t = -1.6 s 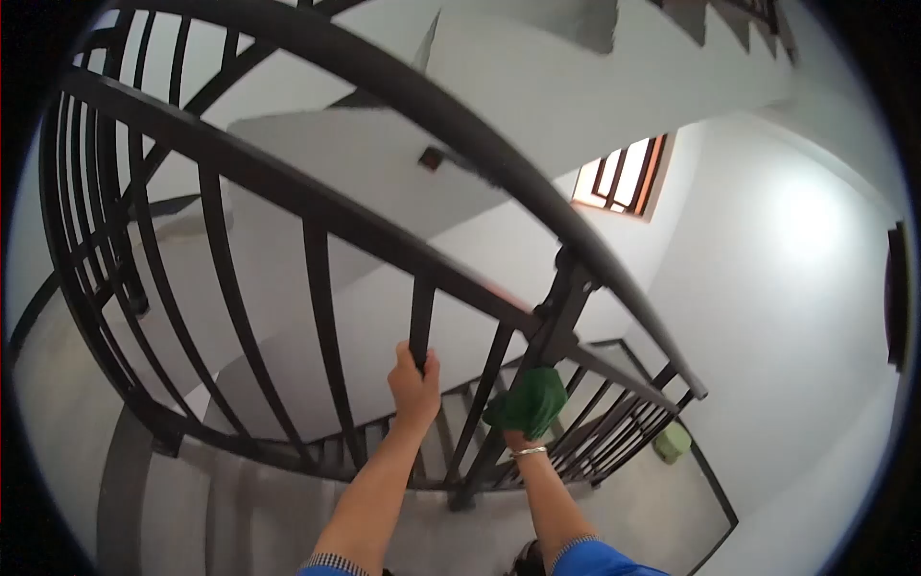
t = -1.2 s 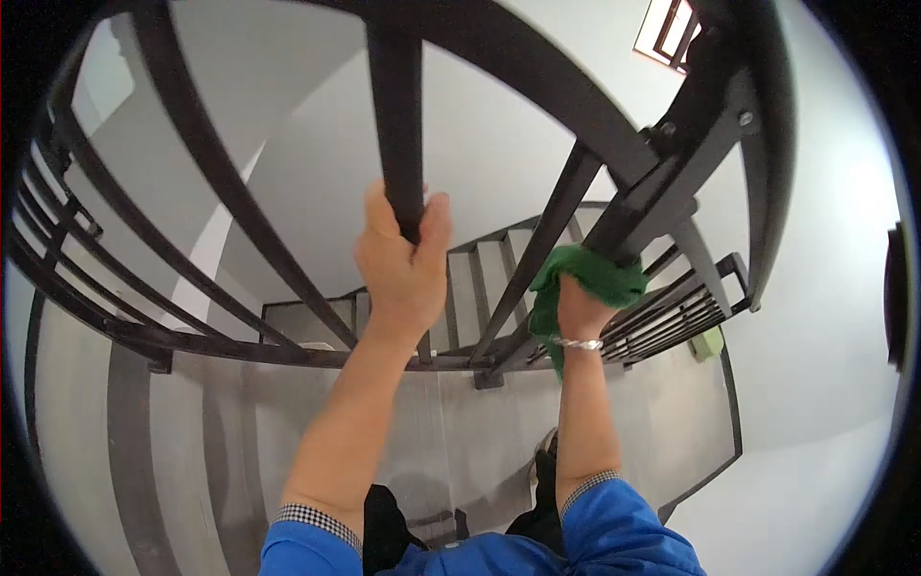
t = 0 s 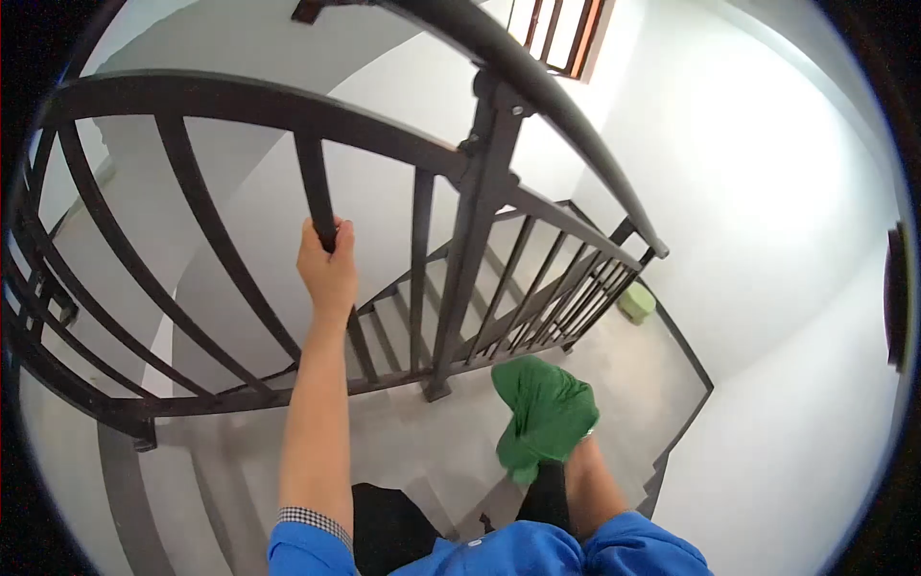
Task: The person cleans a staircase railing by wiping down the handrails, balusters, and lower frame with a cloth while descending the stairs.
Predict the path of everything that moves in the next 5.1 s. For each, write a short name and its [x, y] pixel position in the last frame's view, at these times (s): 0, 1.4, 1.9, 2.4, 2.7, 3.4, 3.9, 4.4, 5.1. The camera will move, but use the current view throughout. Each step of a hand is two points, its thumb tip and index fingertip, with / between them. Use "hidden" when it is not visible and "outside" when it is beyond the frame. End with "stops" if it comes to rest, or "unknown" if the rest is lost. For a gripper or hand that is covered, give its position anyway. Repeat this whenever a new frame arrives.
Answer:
green cloth: [544, 412] [637, 297] [642, 242] [678, 249] [716, 224] [655, 301] [639, 284] [642, 266] [712, 211]
left hand: [342, 222]/[335, 228] [627, 275]/[611, 282] [623, 229]/[608, 230] [674, 196]/[654, 182] [725, 130]/[719, 120] [662, 300]/[630, 296] [596, 265]/[580, 276] [588, 235]/[548, 235] [683, 140]/[659, 132]
right hand: [534, 404]/[529, 373] [670, 274]/[638, 297] [678, 246]/[666, 244] [709, 227]/[704, 233] [736, 214]/[736, 205] [669, 261]/[652, 263] [659, 248]/[655, 253] [679, 233]/[676, 232] [742, 190]/[722, 194]

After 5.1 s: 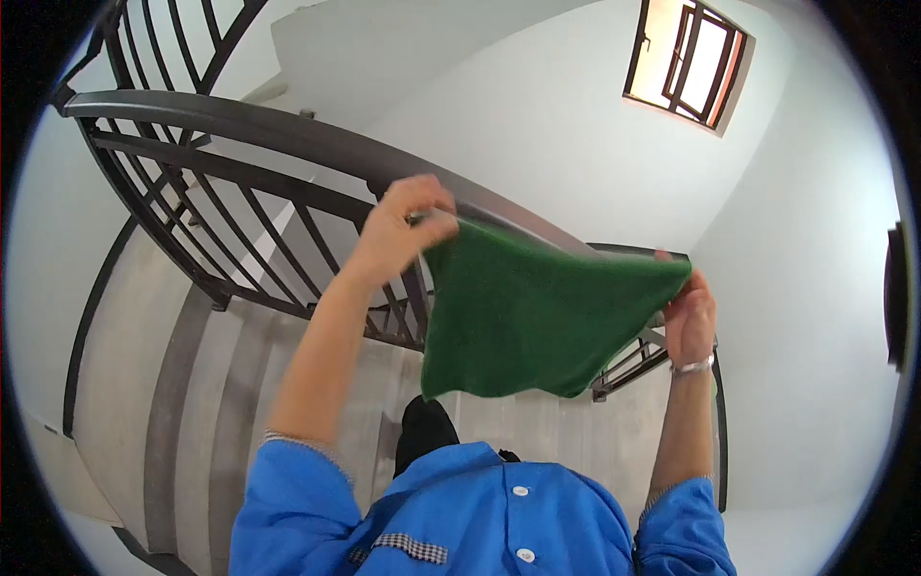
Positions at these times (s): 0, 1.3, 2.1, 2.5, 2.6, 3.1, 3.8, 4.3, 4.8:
green cloth: [532, 310] [505, 429] [524, 390] [480, 385] [476, 382] [453, 401] [427, 337] [443, 355] [433, 353]
left hand: [444, 237]/[442, 226] [466, 416]/[447, 413] [544, 412]/[533, 404] [471, 360]/[470, 360] [469, 365]/[466, 366] [431, 403]/[451, 387] [417, 344]/[418, 343] [420, 348]/[423, 349] [422, 352]/[423, 353]
right hand: [676, 303]/[657, 299] [551, 417]/[554, 411] [558, 387]/[533, 389] [484, 388]/[483, 356] [472, 392]/[478, 357] [472, 419]/[454, 385] [449, 278]/[453, 290] [440, 281]/[453, 290] [449, 275]/[457, 289]

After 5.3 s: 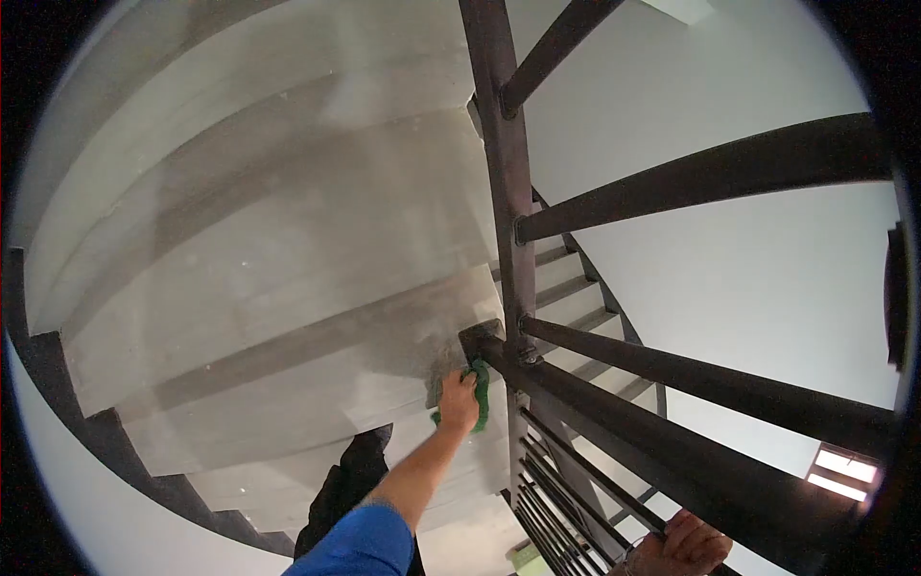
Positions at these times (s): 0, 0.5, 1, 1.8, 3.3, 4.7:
green cloth: [473, 395] [474, 424] outside [462, 392] [492, 324] hidden
left hand: [467, 381]/[469, 367] [470, 413]/[471, 400] outside/[498, 559] [652, 484]/[662, 446] [668, 464]/[701, 414] [659, 493]/[714, 455]
right hand: [717, 534]/[687, 557] [697, 548]/[670, 554] outside/[501, 562] [482, 390]/[490, 383] [540, 380]/[543, 367] unknown

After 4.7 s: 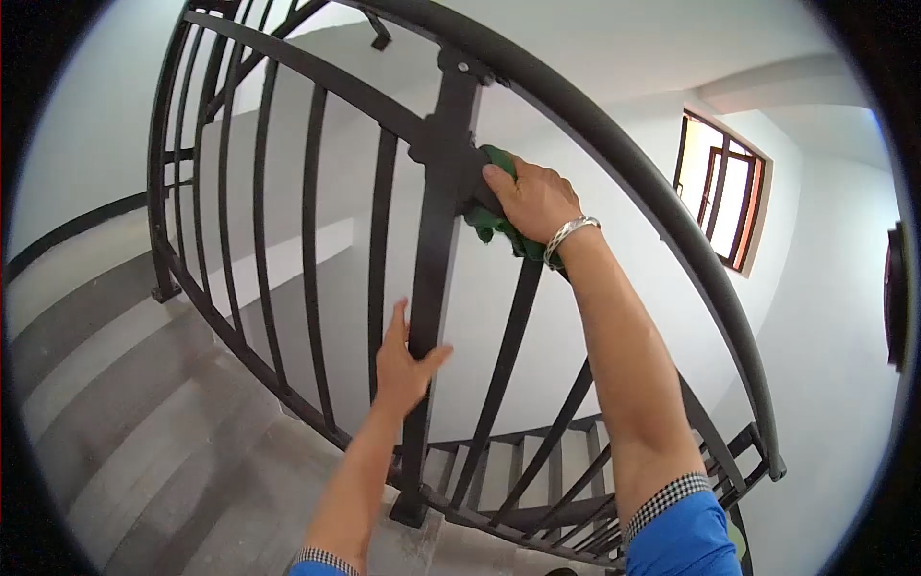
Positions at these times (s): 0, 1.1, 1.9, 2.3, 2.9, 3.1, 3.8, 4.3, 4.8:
green cloth: [502, 213] [644, 345] [488, 398] [500, 319] [485, 482] [474, 483] [487, 533] [458, 503] [452, 454]
left hand: [441, 349]/[407, 311] [440, 334]/[428, 316] [445, 343]/[426, 315] [448, 341]/[431, 320] [535, 343]/[527, 348] [510, 330]/[496, 324] [487, 328]/[470, 320] [478, 313]/[464, 306] [474, 319]/[461, 311]
right hand: [490, 173]/[505, 167] [631, 345]/[650, 316] [474, 422]/[468, 403] [498, 316]/[554, 276] [481, 496]/[491, 480] [479, 500]/[490, 479] [495, 539]/[496, 526] [457, 500]/[475, 503] [457, 462]/[451, 461]

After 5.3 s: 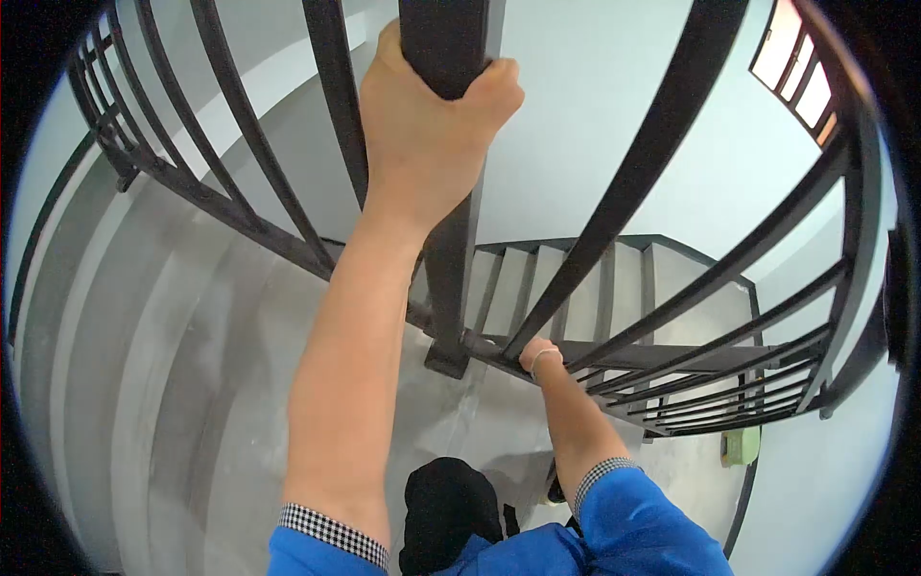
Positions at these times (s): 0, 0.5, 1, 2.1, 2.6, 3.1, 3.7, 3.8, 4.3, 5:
green cloth: [537, 382] [583, 460] [750, 289] [557, 381] [536, 357] [574, 403] [550, 448] [637, 467] [794, 305] [602, 397]
left hand: [509, 72]/[475, 64] [557, 208]/[506, 132] [531, 169]/[485, 113] [585, 191]/[570, 168] [596, 188]/[584, 169] [588, 190]/[575, 168] [595, 239]/[562, 203] [642, 288]/[611, 239] [705, 288]/[691, 297] [753, 245]/[737, 249]
right hand: [527, 352]/[528, 351] [619, 453]/[610, 437] [781, 260]/[794, 254] [558, 398]/[558, 379] [538, 371]/[538, 357] [570, 402]/[575, 396] [581, 447]/[565, 435] [658, 469]/[641, 449] [763, 297]/[802, 300] [592, 405]/[602, 393]

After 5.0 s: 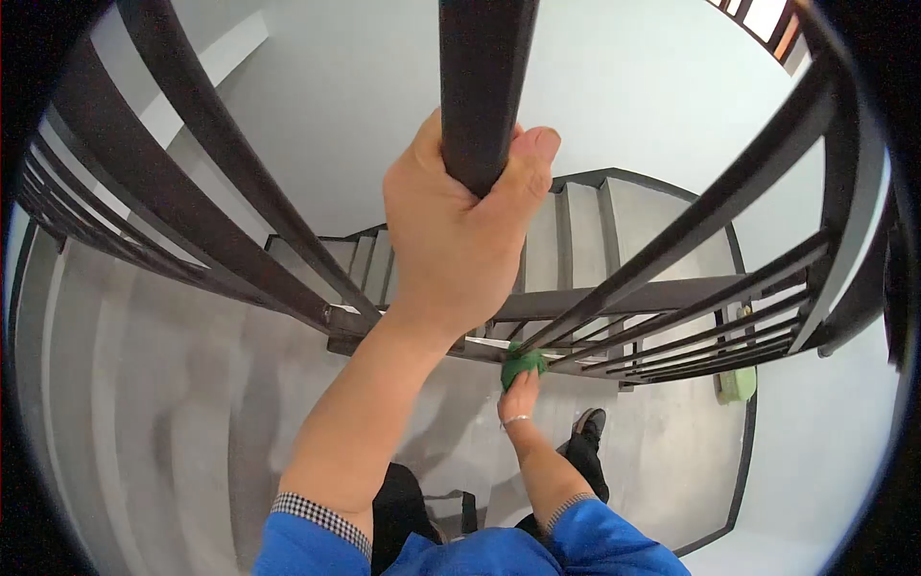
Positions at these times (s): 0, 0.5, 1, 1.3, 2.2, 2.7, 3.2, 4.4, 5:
green cloth: [522, 364] [467, 373] [500, 360] [502, 376] [508, 350] [479, 358] [617, 495] [773, 357] [767, 343]
left hand: [539, 133]/[512, 154] [531, 127]/[505, 142] [479, 114]/[458, 133] [462, 120]/[450, 134] [431, 126]/[419, 148] [455, 136]/[437, 169] [403, 347]/[402, 350] [780, 286]/[780, 217] [788, 253]/[778, 207]
right hand: [512, 375]/[522, 360] [458, 383]/[474, 365] [482, 354]/[492, 348] [507, 375]/[516, 360] [511, 382]/[515, 365] [483, 383]/[472, 358] [608, 518]/[632, 490] [773, 359]/[785, 331] [779, 339]/[780, 311]

